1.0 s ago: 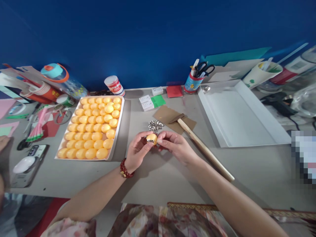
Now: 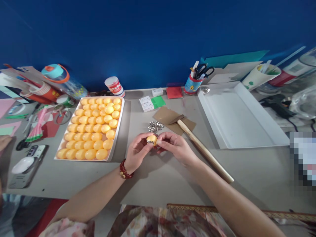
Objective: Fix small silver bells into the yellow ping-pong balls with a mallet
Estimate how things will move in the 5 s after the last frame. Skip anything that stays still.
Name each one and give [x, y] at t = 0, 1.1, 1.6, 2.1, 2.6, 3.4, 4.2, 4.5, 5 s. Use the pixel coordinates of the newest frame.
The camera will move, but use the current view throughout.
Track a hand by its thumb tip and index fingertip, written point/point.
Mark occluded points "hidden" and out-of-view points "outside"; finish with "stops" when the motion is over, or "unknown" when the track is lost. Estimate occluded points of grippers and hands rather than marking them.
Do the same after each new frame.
yellow ping-pong ball with silver studs: [152, 140] [152, 141] [151, 142] [143, 141] [140, 141] [140, 140] [141, 143] stops
wooden-handled hammer: [200, 146] [200, 146] [200, 146] [187, 137] [175, 145] [182, 136] [171, 151] stops
left hand: [179, 145]/[180, 136] [179, 145]/[180, 136] [177, 144]/[179, 135] [174, 141]/[174, 132] [170, 135]/[170, 128] stops
right hand: [186, 142]/[186, 144] [184, 143]/[186, 144] [190, 137]/[189, 138] [219, 133]/[218, 132] [204, 134]/[201, 132] [210, 125]/[208, 126] [196, 142]/[191, 139] stops

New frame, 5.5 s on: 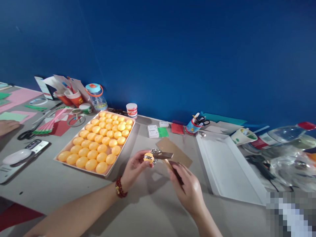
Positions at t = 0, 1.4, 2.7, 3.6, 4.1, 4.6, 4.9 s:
yellow ping-pong ball with silver studs: [149, 158] [146, 155] [146, 152] [149, 155] [147, 154] [143, 157] [144, 157]
wooden-handled hammer: [176, 175] [171, 170] [174, 168] [201, 170] [176, 161] [170, 178] [172, 178]
right hand: [200, 172]/[195, 167] [197, 174]/[189, 160] [201, 171]/[196, 163] [230, 174]/[229, 169] [202, 166]/[199, 167] [201, 181]/[194, 172] [201, 181]/[194, 172]

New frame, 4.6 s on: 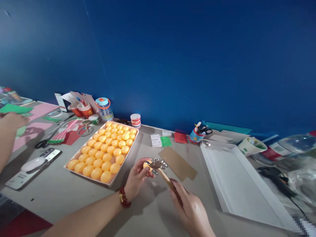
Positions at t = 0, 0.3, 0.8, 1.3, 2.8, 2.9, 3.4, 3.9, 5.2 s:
yellow ping-pong ball with silver studs: [147, 166] [148, 166] [149, 168] [152, 167] [165, 188] [164, 188] [165, 188] [164, 186] [155, 173]
left hand: [177, 168]/[177, 161] [179, 170]/[179, 163] [182, 173]/[181, 164] [181, 173]/[181, 164] [193, 206]/[195, 188] [192, 204]/[195, 189] [194, 205]/[196, 190] [192, 203]/[194, 188] [183, 181]/[185, 171]
right hand: [204, 193]/[197, 183] [204, 193]/[197, 183] [204, 194]/[197, 183] [205, 192]/[200, 184] [195, 194]/[194, 183] [195, 193]/[194, 183] [194, 195]/[194, 183] [194, 193]/[193, 182] [203, 189]/[198, 188]

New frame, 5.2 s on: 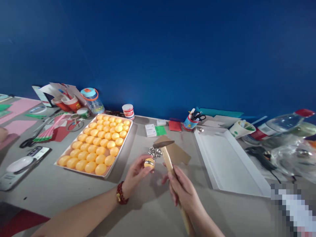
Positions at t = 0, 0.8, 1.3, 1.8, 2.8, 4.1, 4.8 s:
yellow ping-pong ball with silver studs: [149, 164] [145, 158] [146, 159] [153, 170] [159, 174] [159, 176] [158, 177]
wooden-handled hammer: [173, 176] [175, 177] [192, 168] [191, 171] stops
left hand: [178, 169]/[180, 159] [172, 160]/[175, 152] [173, 161]/[177, 155] [179, 174]/[183, 164] [185, 184]/[192, 173] [187, 187]/[191, 173] [187, 189]/[188, 173]
right hand: [197, 174]/[193, 173] [201, 176]/[196, 168] [217, 165]/[213, 156] [199, 171]/[195, 170] [187, 181]/[186, 183] [189, 180]/[186, 184] [190, 175]/[185, 186]

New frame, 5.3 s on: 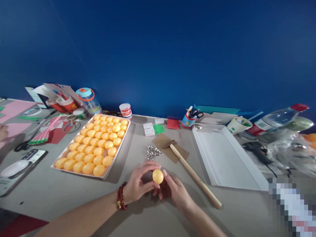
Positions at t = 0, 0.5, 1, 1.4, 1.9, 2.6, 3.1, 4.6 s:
yellow ping-pong ball with silver studs: [157, 176] [159, 177] [154, 172] [154, 171] [155, 172] [157, 176] [159, 175] [160, 182]
left hand: [188, 188]/[189, 170] [185, 186]/[189, 170] [183, 181]/[183, 167] [183, 181]/[184, 168] [182, 180]/[184, 170] [185, 186]/[188, 173] [181, 175]/[187, 171] [183, 182]/[192, 180]
right hand: [190, 171]/[183, 190] [189, 179]/[187, 179] [189, 179]/[187, 174] [189, 177]/[185, 174] [188, 175]/[182, 173] [186, 187]/[183, 175] [185, 185]/[187, 173] [179, 195]/[180, 176]

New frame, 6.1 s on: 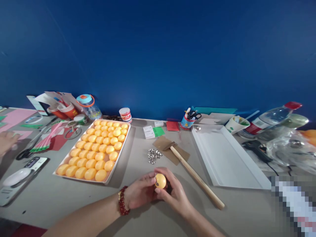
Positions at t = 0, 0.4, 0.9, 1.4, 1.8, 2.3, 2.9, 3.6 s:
left hand: [184, 181]/[190, 179] [186, 182]/[191, 177] [184, 181]/[189, 180] [184, 182]/[189, 181] [184, 178]/[192, 179] [181, 176]/[189, 175] [181, 175]/[186, 174] [181, 175]/[186, 174]

